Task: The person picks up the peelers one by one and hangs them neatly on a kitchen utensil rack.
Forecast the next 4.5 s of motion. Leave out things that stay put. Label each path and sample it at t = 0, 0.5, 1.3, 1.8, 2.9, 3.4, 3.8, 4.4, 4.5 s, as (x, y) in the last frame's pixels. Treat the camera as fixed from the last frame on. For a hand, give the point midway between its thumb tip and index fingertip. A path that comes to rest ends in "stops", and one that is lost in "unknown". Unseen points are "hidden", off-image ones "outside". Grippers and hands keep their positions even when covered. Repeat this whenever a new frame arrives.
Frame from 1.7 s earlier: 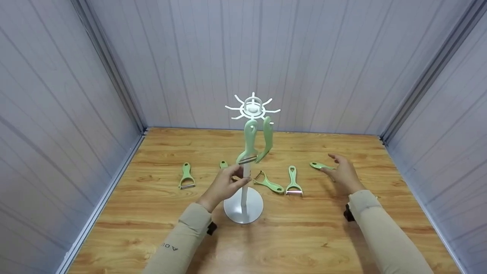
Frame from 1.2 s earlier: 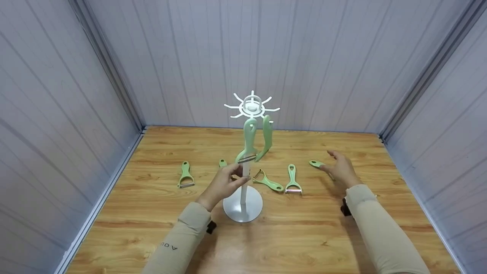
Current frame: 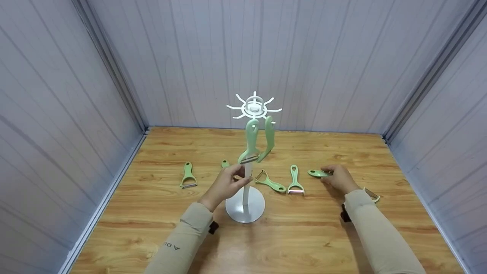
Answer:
green vegetable peeler: (320, 174) (319, 176) (320, 175) (316, 174) (306, 171) (303, 168) (301, 167) (297, 164) (297, 163)
right hand: (319, 173) (317, 176) (318, 174) (313, 173) (301, 170) (300, 169) (296, 166) stops

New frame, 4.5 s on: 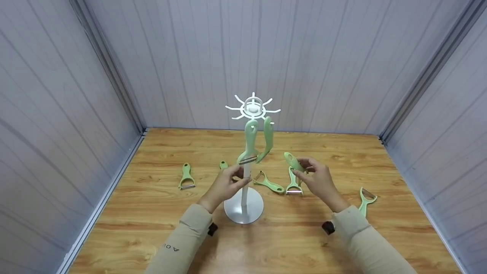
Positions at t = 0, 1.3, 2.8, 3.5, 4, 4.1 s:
green vegetable peeler: (295, 164) (294, 153) (295, 138) (293, 129) (286, 125) (285, 125)
right hand: (292, 165) (290, 154) (291, 138) (288, 130) (281, 125) (280, 124)

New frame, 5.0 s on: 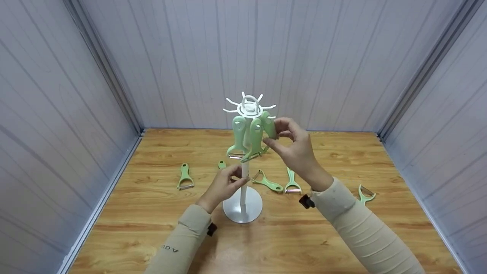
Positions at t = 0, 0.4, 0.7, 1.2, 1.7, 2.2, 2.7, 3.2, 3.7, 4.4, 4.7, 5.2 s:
right hand: (265, 131) (269, 133) (277, 134) (292, 139) (306, 144) (315, 150) (322, 155) (329, 161) (335, 168) (343, 179) (346, 182) (355, 188)

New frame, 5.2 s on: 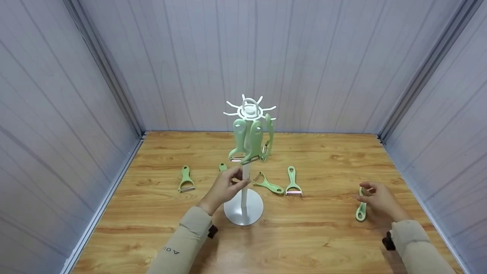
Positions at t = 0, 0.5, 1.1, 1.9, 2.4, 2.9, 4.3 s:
green vegetable peeler: (363, 205) (363, 206) (358, 205) (357, 181) (347, 175) (337, 172) (319, 159)
right hand: (356, 190) (359, 195) (357, 202) (354, 183) (345, 177) (334, 173) (318, 159)

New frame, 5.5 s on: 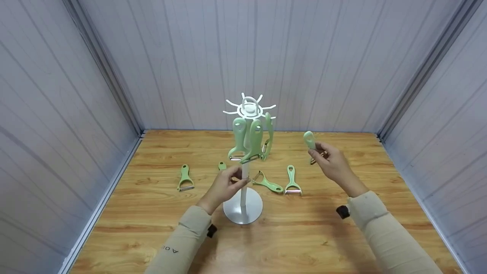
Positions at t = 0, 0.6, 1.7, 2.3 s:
green vegetable peeler: (311, 146) (306, 140) (293, 123) (282, 117)
right hand: (306, 147) (300, 141) (287, 126) (277, 120)

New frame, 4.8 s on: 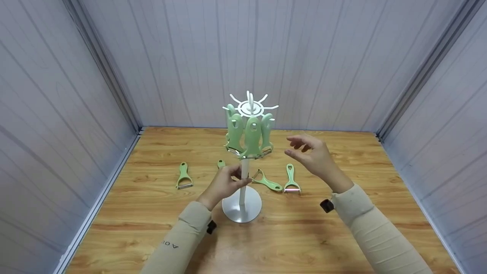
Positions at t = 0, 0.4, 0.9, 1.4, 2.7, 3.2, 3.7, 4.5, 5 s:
right hand: (284, 144) (287, 151) (289, 158) (290, 161) (287, 165) (288, 167) (287, 172) (286, 179) (286, 183)

